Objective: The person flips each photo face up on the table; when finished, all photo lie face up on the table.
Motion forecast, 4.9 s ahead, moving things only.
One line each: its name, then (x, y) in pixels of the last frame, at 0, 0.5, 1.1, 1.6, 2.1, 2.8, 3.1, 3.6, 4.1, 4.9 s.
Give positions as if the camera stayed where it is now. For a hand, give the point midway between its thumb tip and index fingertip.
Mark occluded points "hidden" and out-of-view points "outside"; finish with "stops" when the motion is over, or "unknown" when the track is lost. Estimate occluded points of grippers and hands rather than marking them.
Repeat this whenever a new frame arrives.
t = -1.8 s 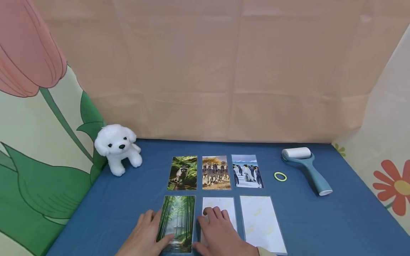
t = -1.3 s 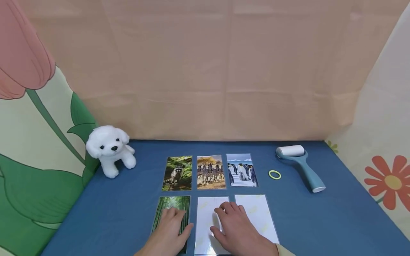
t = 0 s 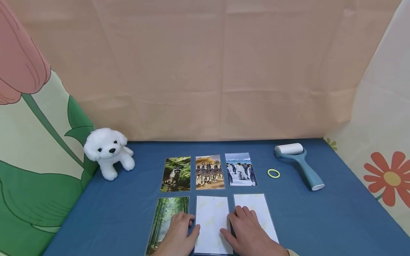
sunset car photo: (213, 224) (220, 219) (229, 217) (232, 216) (225, 211) (216, 212) (214, 213) (213, 218) (212, 221) (212, 221)
left hand: (196, 222) (208, 211) (224, 226) (227, 234) (219, 228) (204, 223) (202, 223) (202, 230) (201, 235) (199, 237)
right hand: (222, 229) (219, 216) (225, 206) (234, 201) (232, 201) (228, 213) (226, 221) (224, 230) (222, 235) (222, 236)

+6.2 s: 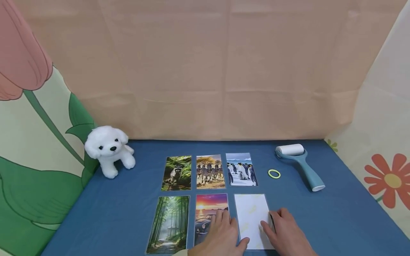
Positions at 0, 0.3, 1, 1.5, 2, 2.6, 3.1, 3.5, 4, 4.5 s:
autumn fox photo: (254, 221) (254, 221) (258, 217) (267, 210) (269, 212) (272, 209) (268, 205) (262, 205) (254, 203) (252, 205)
left hand: (238, 237) (240, 231) (248, 220) (265, 221) (269, 231) (269, 229) (263, 223) (249, 214) (241, 213) (240, 216)
right hand: (263, 223) (262, 223) (258, 217) (265, 207) (268, 203) (275, 198) (279, 195) (274, 197) (266, 208) (261, 218)

